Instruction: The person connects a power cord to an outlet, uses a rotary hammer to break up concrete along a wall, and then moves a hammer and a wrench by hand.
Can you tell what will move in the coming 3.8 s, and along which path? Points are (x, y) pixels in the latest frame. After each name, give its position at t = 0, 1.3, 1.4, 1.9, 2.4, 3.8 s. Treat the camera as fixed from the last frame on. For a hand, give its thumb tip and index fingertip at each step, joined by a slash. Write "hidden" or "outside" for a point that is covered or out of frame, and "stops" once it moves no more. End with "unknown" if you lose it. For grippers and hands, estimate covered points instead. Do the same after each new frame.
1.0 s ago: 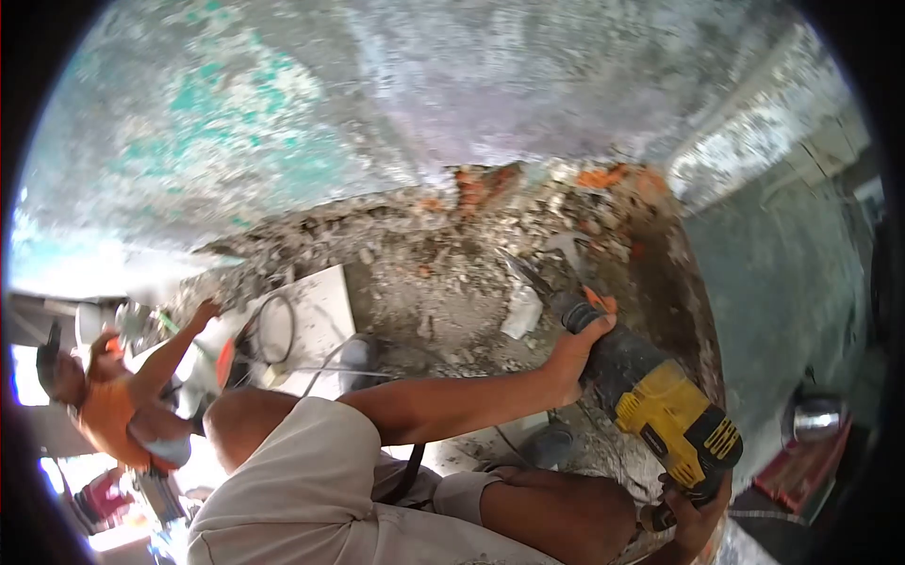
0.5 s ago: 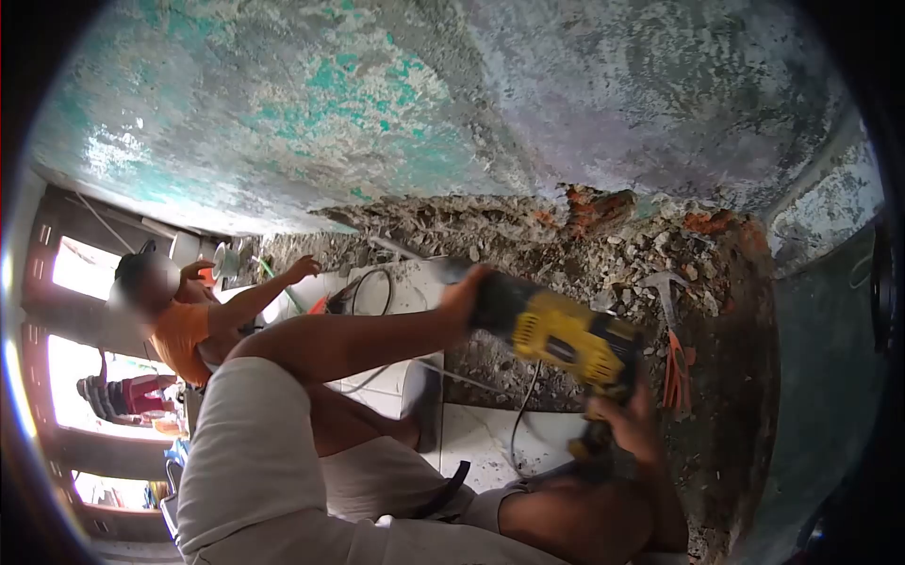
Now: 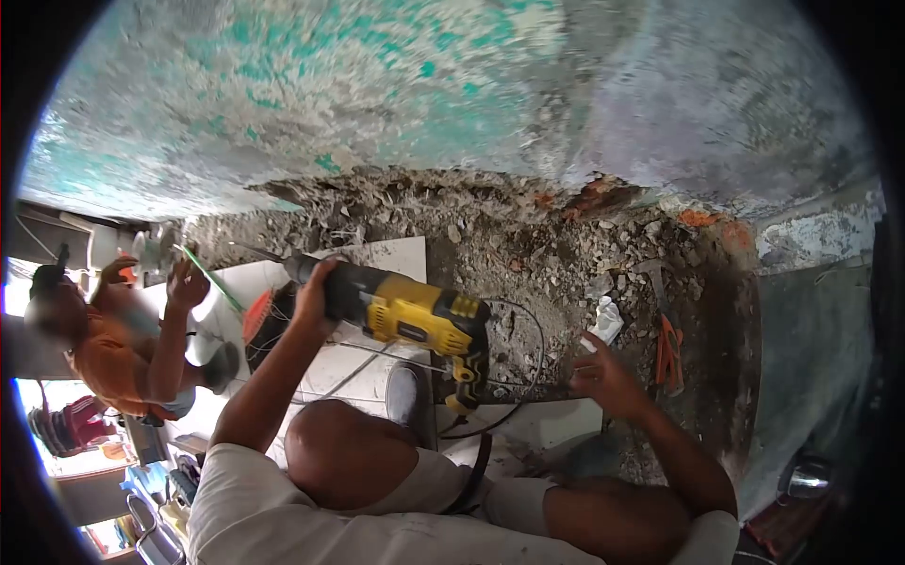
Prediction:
yellow and black rotary hammer: (396, 311) (264, 259) (255, 261) (200, 248) (200, 248) hidden
gray power cord: (539, 346) (539, 346) (539, 346) (408, 336) (442, 373) (521, 412)
claw hammer with orange handle: (662, 305) (662, 305) (662, 305) (662, 305) (662, 305) (678, 433)
left hand: (332, 260)/(342, 266) (221, 266)/(228, 268) (216, 268)/(222, 270) (368, 361)/(363, 344) (408, 381)/(414, 357) (430, 305)/(457, 260)
right hand: (573, 387)/(585, 335) (594, 345)/(623, 331) (590, 335)/(620, 323) (417, 344)/(429, 341) (469, 403)/(477, 386) (662, 469)/(669, 470)

